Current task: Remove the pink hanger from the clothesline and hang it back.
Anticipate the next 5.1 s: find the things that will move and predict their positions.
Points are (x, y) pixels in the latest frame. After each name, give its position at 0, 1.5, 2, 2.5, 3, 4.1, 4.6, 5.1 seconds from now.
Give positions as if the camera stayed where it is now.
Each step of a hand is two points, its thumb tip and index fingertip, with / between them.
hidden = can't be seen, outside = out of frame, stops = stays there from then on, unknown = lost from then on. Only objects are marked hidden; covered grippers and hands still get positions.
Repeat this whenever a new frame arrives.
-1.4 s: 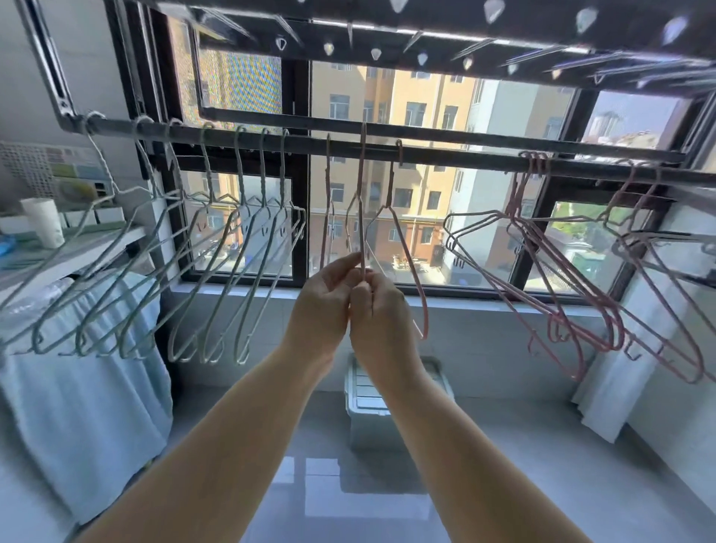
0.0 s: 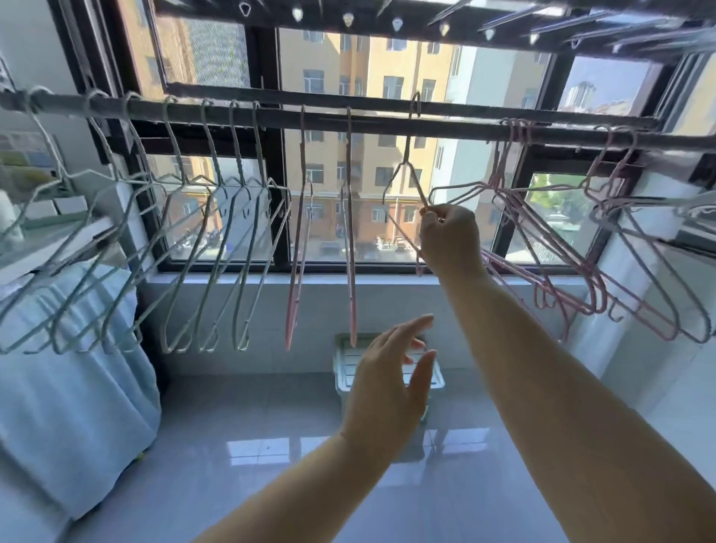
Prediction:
pink hanger: (405, 218) (394, 398) (393, 358) (404, 321) (417, 226) (401, 258) stops
pink hanger: (503, 252) (503, 252) (503, 252) (503, 252) (503, 252) (503, 252) (467, 219) (441, 238)
left hand: (433, 351)/(436, 315) (337, 402)/(348, 411) (376, 390)/(389, 371) (409, 356)/(422, 331) (424, 240)/(426, 217) (444, 287)/(424, 221) (521, 354)/(512, 303) (486, 340)/(489, 312)
right hand: (432, 211)/(420, 211) (492, 395)/(482, 374) (396, 465)/(381, 450) (410, 431)/(399, 399) (413, 325)/(400, 301) (524, 284)/(546, 248) (503, 253)/(491, 241) (478, 256)/(462, 251)

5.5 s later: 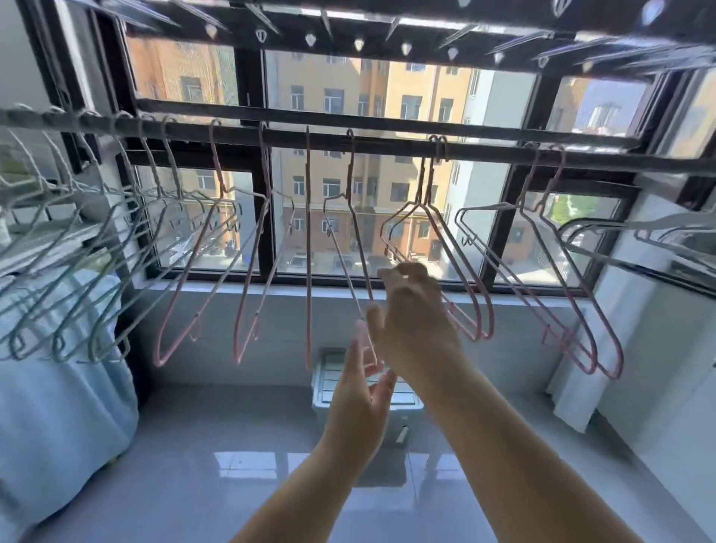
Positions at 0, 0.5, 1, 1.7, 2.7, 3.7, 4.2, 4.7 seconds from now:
pink hanger: (431, 263) (425, 248) (398, 235) (379, 335) (378, 407) (396, 343) (412, 296) (390, 258)
left hand: (395, 367)/(368, 321) (485, 355)/(450, 303) (434, 324)/(419, 281) (378, 385)/(377, 355) (289, 439)/(303, 443) (407, 401)/(411, 380) (427, 358)/(429, 331) (418, 296)/(418, 278)
right hand: (372, 299)/(379, 266) (448, 277)/(448, 268) (403, 248)/(403, 250) (404, 340)/(394, 346) (471, 437)/(466, 405) (399, 450)/(389, 463) (421, 416)/(408, 419) (415, 345)/(408, 361)

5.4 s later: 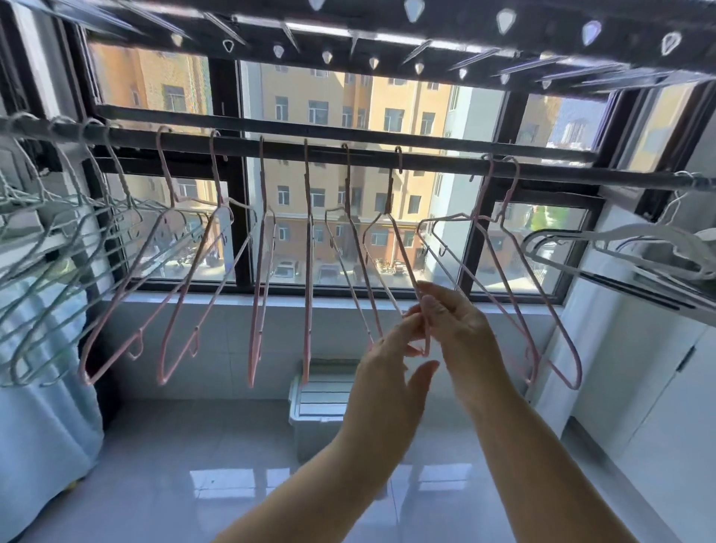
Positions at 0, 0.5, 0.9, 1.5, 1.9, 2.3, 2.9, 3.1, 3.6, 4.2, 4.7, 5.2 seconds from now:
pink hanger: (396, 274) (399, 255) (402, 267) (404, 437) (388, 474) (362, 417) (412, 351) (418, 325) (410, 265) (409, 289) stops
left hand: (439, 360)/(445, 311) (417, 320)/(411, 291) (420, 348)/(411, 303) (335, 456)/(319, 401) (292, 484)/(304, 498) (306, 483)/(326, 485) (411, 407)/(423, 385) (430, 373)/(446, 355) (441, 311)/(427, 273) (500, 368)/(496, 319) (531, 377)/(519, 343) (520, 374)/(533, 366)
right hand: (421, 299)/(409, 289) (402, 283)/(392, 274) (405, 283)/(399, 282) (476, 433)/(473, 443) (500, 450)/(499, 458) (446, 499)/(435, 467) (409, 500)/(400, 522) (423, 459)/(420, 485) (422, 348)/(405, 361) (550, 338)/(548, 307) (503, 316)/(492, 302) (498, 297)/(485, 287)

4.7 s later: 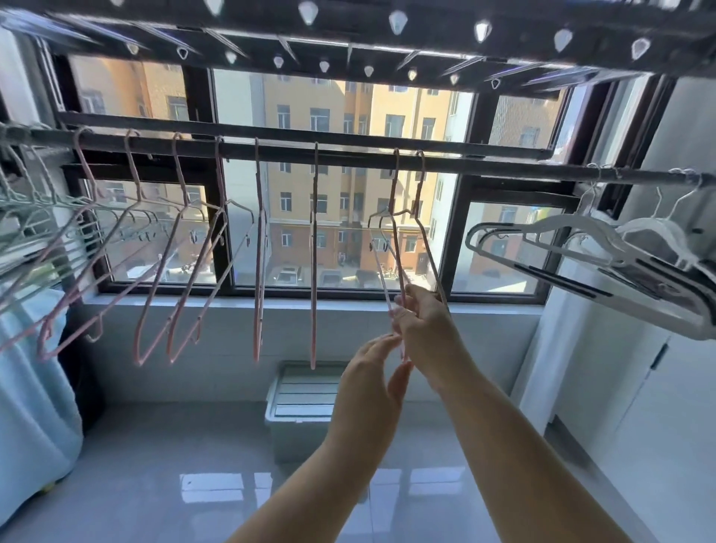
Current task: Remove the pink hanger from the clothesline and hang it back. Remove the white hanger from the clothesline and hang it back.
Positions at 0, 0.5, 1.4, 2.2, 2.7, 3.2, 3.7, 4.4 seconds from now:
pink hanger: (390, 274) (387, 267) (363, 267) (359, 281) stops
pink hanger: (421, 263) (421, 263) (421, 263) (418, 275) (396, 274) (405, 286) stops
white hanger with black grips: (582, 266) (582, 266) (582, 266) (582, 266) (582, 266) (582, 266) (572, 257) (549, 246)
left hand: (411, 359)/(406, 327) (404, 357)/(412, 348) (383, 360)/(385, 357) (456, 349)/(449, 314) (433, 370)/(425, 337) (576, 368)/(546, 331) (688, 350)/(648, 312) (637, 345)/(581, 297)
right hand: (394, 303)/(391, 290) (392, 284)/(380, 275) (368, 288)/(358, 269) (443, 304)/(437, 284) (415, 306)/(413, 286) (634, 314)/(629, 291) (655, 295)/(662, 271) (587, 277)/(567, 270)

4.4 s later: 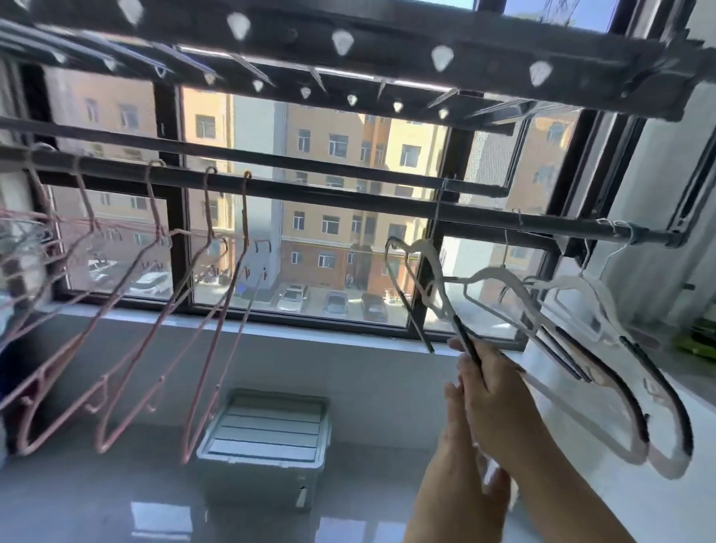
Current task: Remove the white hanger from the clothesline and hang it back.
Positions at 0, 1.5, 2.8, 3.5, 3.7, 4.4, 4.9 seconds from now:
white hanger with black grips: (431, 302) (328, 311) stops
white hanger with black grips: (537, 341) (508, 331) (434, 435) (412, 416) (419, 410) (437, 326) (394, 313)
left hand: (508, 452)/(442, 377) (540, 477)/(519, 415) (331, 431)/(326, 406) (383, 465)/(394, 462) (412, 488)/(423, 469) (475, 499)/(479, 447) (460, 430)/(451, 371)
right hand: (461, 349)/(443, 336) (579, 372)/(586, 351) (565, 458)/(552, 455) (422, 468)/(415, 451) (418, 448)/(410, 433) (453, 424)/(445, 381) (438, 362)/(420, 339)

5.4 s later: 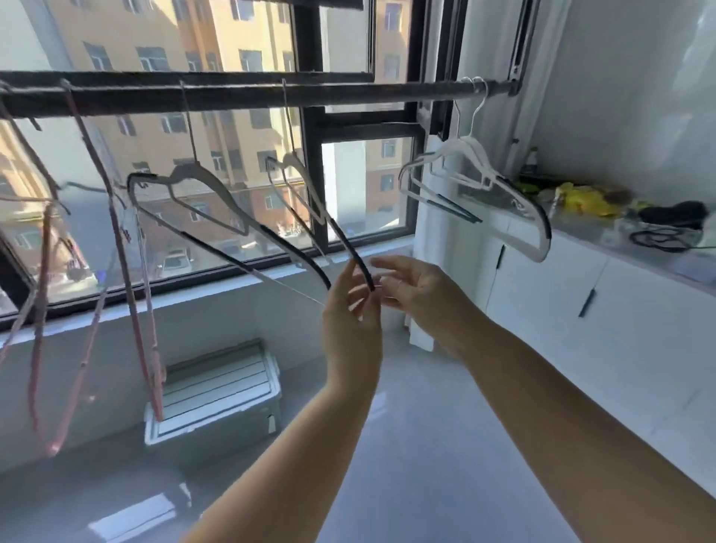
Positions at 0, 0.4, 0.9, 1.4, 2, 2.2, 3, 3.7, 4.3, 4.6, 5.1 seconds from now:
white hanger with black grips: (464, 193) (464, 193) (501, 182) (486, 182) (417, 284) (418, 337) (400, 349) (465, 240) (430, 182) (419, 195) (431, 202)
left hand: (375, 290)/(358, 254) (411, 294)/(369, 248) (534, 259)/(500, 231) (520, 254)/(489, 212) (416, 326)/(373, 292) (349, 359)/(310, 338) (367, 393)/(385, 384) (464, 281)/(466, 263) (447, 219)/(439, 204) (438, 231)/(430, 217) (474, 255)/(428, 226)
right hand: (381, 278)/(365, 261) (492, 226)/(480, 199) (515, 194)/(516, 195) (495, 166)/(494, 171) (456, 247)/(451, 259) (477, 289)/(472, 302) (460, 393)/(436, 372) (492, 328)/(469, 283) (472, 252)/(443, 222) (453, 261)/(445, 231) (535, 207)/(534, 176)

